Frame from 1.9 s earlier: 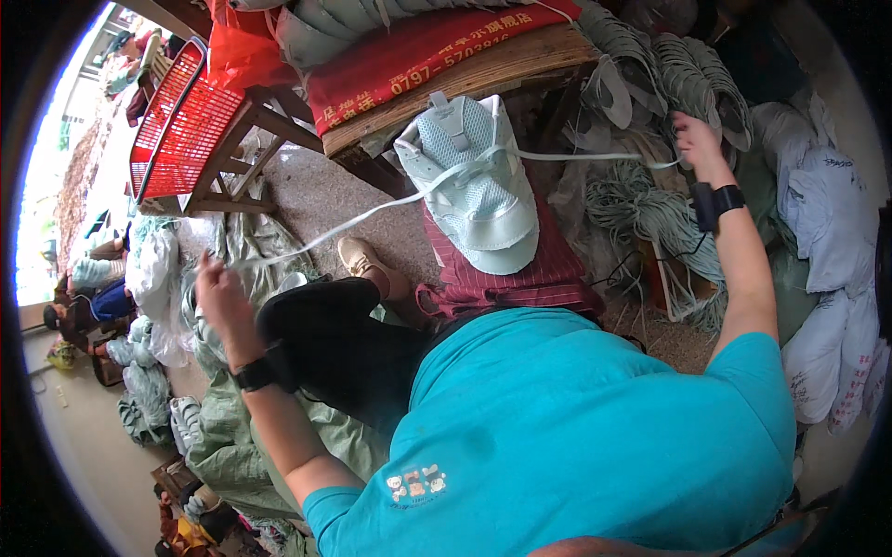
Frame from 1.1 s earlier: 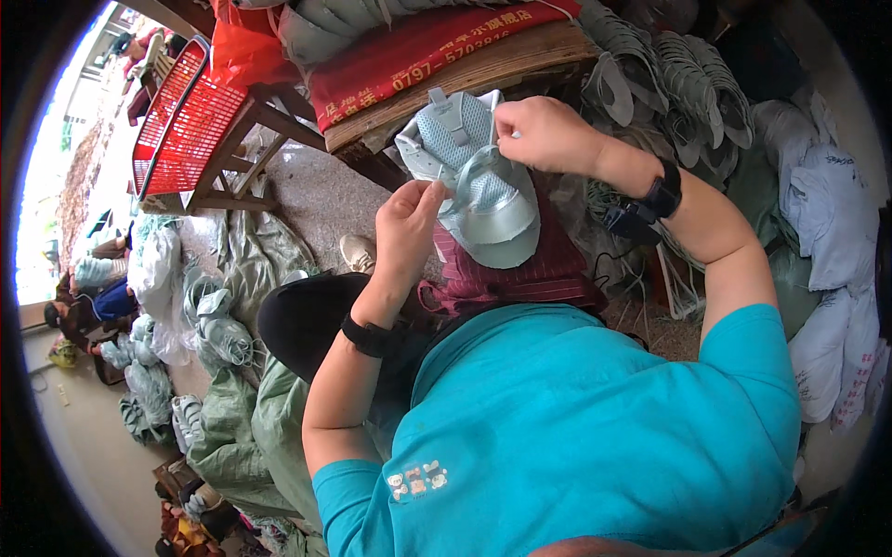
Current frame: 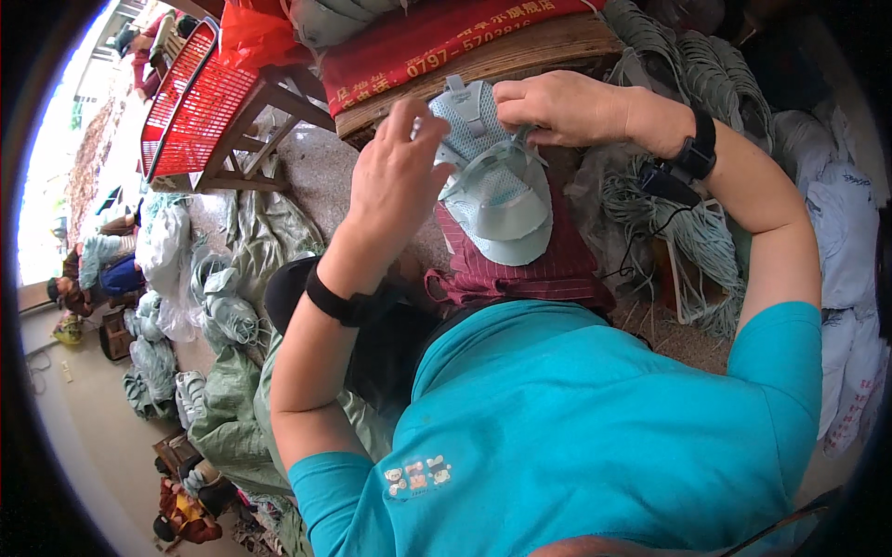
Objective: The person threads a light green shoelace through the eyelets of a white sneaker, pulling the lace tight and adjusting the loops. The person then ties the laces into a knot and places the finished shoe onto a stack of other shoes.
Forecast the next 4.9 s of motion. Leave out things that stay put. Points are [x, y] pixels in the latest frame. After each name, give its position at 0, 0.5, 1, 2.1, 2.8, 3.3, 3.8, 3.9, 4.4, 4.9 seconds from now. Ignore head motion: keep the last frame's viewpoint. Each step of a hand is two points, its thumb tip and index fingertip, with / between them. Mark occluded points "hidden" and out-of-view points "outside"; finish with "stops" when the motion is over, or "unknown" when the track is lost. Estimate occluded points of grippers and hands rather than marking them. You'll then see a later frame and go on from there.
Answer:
light green shoelace: [491, 153] [488, 154] [443, 176] [526, 57] [474, 140] [469, 153] [461, 152] [461, 150] [473, 146] [474, 150]
left hand: [448, 158]/[440, 128] [459, 151]/[443, 159] [417, 99]/[423, 110] [499, 143]/[515, 130] [221, 192]/[230, 187] [223, 196]/[238, 178] [178, 207]/[188, 188] [193, 200]/[207, 180] [198, 233]/[200, 217] [400, 157]/[417, 155]
right hand: [532, 140]/[516, 121] [496, 134]/[509, 129] [457, 152]/[460, 163] unknown

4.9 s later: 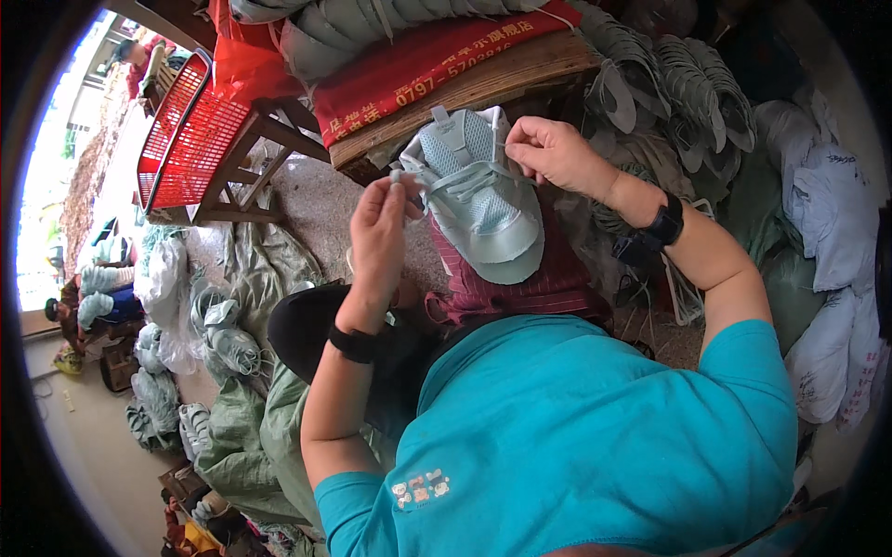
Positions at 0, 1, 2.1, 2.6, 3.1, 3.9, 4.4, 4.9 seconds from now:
left hand: [396, 184]/[412, 182] [435, 188]/[438, 206] [441, 162]/[437, 178] [406, 152]/[417, 159] [448, 180]/[440, 167] [455, 177]/[449, 163] [456, 178]/[451, 169] [454, 175]/[444, 165]
right hand: [510, 148]/[512, 152] [508, 145]/[499, 131] [487, 141]/[495, 139] [483, 140]/[481, 133] [479, 145]/[478, 142] [486, 151]/[487, 146] [489, 151]/[487, 145] [479, 148]/[477, 139]

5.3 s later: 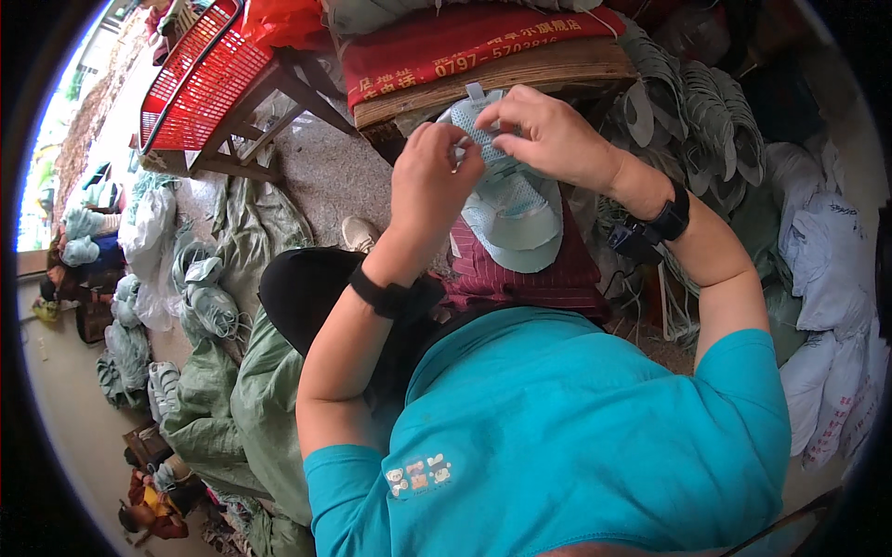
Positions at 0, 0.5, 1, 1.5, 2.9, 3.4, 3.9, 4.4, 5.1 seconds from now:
light green shoelace: [499, 167] [510, 170] [507, 163] [518, 158] [500, 144] [499, 147] [505, 144] [502, 145] [483, 151]
left hand: [472, 146]/[462, 141] [455, 165]/[466, 149] [476, 155]/[473, 150] [489, 143]/[489, 130] [284, 152]/[299, 152] [438, 156]/[434, 145] [466, 173]/[462, 156] [444, 161]/[446, 158] [193, 192]/[203, 173]
right hand: [502, 137]/[497, 123] [441, 286]/[433, 277] [466, 286]/[461, 281] [536, 116]/[535, 108] [679, 68]/[674, 75] [627, 38]/[601, 39] [653, 50]/[634, 47] [728, 30]/[720, 27] [637, 81]/[628, 76]

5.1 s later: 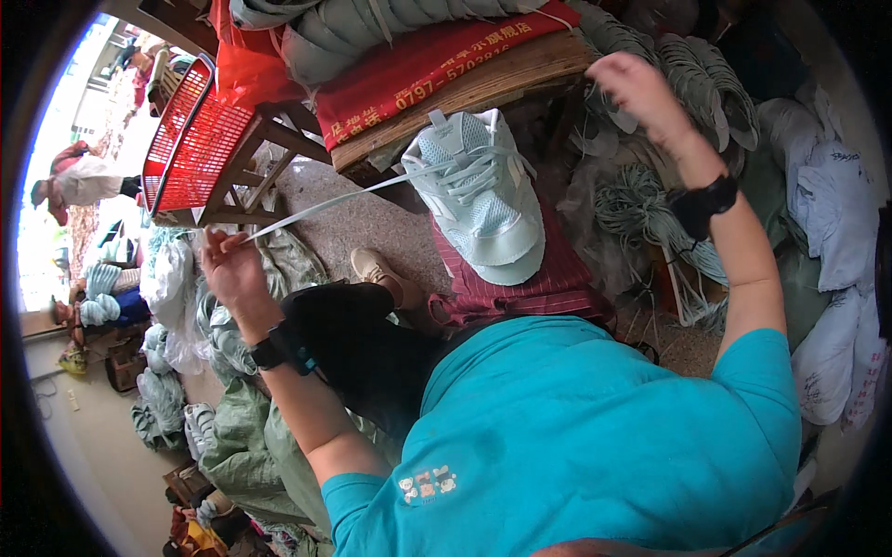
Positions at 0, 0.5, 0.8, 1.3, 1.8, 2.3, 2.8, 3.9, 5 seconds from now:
left hand: [203, 243]/[209, 226] [184, 247]/[181, 220] [154, 298]/[141, 275] [229, 231]/[224, 212] [439, 171]/[428, 158] [410, 196]/[409, 185] [397, 178]/[403, 165] [424, 176]/[419, 159] [422, 122]/[438, 131]
right hand: [602, 72]/[594, 69] [481, 149]/[487, 140] [483, 151]/[480, 143] [513, 135]/[517, 128] [541, 67]/[526, 63] [638, 40]/[626, 31] [545, 112]/[540, 101] [514, 142]/[495, 122] [479, 122]/[488, 122]

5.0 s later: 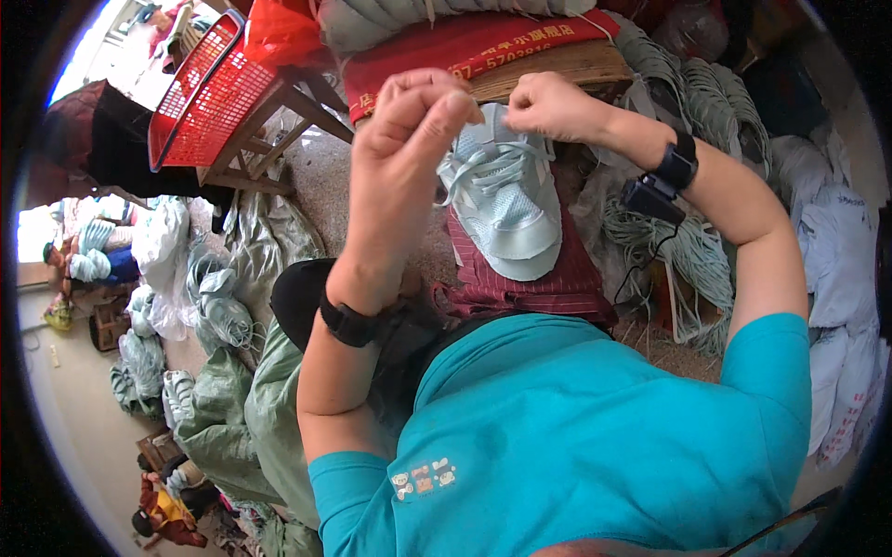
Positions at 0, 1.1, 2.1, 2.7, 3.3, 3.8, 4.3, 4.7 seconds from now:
light green shoelace: [489, 159] [542, 147] [495, 149] [491, 149] [492, 153] [495, 156] [505, 153] [516, 143]
left hand: [464, 104]/[477, 116] [529, 142]/[536, 126] [414, 141]/[417, 125] [373, 153]/[380, 133] [439, 165]/[438, 118] [448, 151]/[442, 135] [457, 163]/[456, 142] [460, 143]/[451, 136]
right hand: [507, 115]/[515, 116] [519, 41]/[505, 39] [540, 122]/[543, 120] [536, 126]/[517, 115] [537, 122]/[524, 118] [544, 121]/[535, 118] [538, 120]/[542, 113] [523, 112]/[535, 106]

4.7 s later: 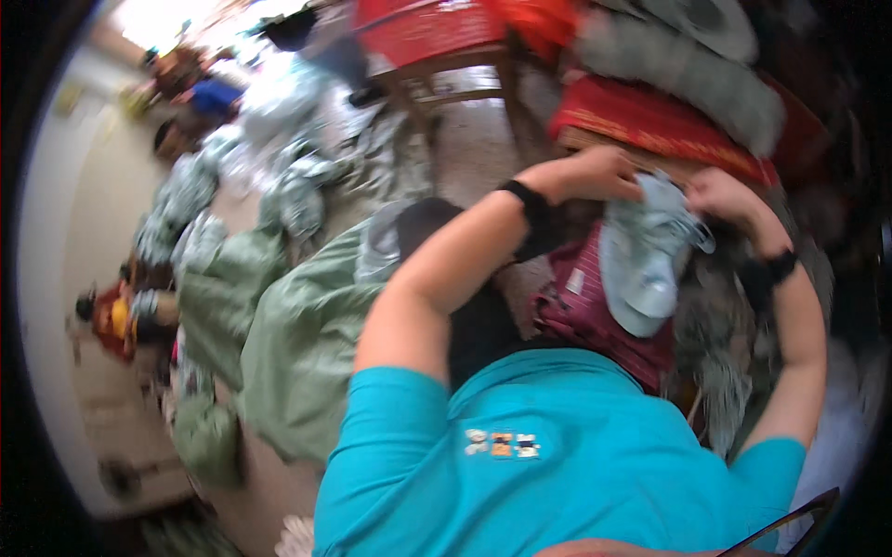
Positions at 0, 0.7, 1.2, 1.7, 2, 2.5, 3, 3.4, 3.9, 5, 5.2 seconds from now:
pale green sneaker upper: [644, 251] [633, 250] [700, 248] [767, 104] [734, 90] [746, 80] [724, 20] outside outside [706, 11] [706, 11]
light green shoelace: [672, 226] [648, 226] [690, 273] hidden hidden hidden hidden hidden hidden hidden hidden
short stack of nested sneaker uppers: [683, 21] [683, 21] [683, 21] [683, 21] [683, 21] [683, 21] outside outside outside outside outside
pale flat lace strip: hidden hidden [715, 55] [715, 55] hidden hidden hidden hidden [696, 17] [735, 81] [755, 100]
left hand: [638, 199]/[629, 189] [620, 176]/[621, 188] [687, 180]/[697, 160] [663, 47]/[661, 44] [670, 37]/[682, 47] [659, 52]/[656, 42] outside [580, 4]/outside [673, 53]/[682, 18] [692, 49]/[700, 35] [611, 77]/[618, 60]
right hand: [688, 207]/[698, 208] [680, 199]/[668, 195] [787, 220]/[743, 196] [769, 65]/[747, 52] [720, 30]/[701, 30] [730, 15]/[713, 19] outside outside [700, 17]/[705, 21] [732, 84]/[728, 86] [759, 109]/[757, 108]

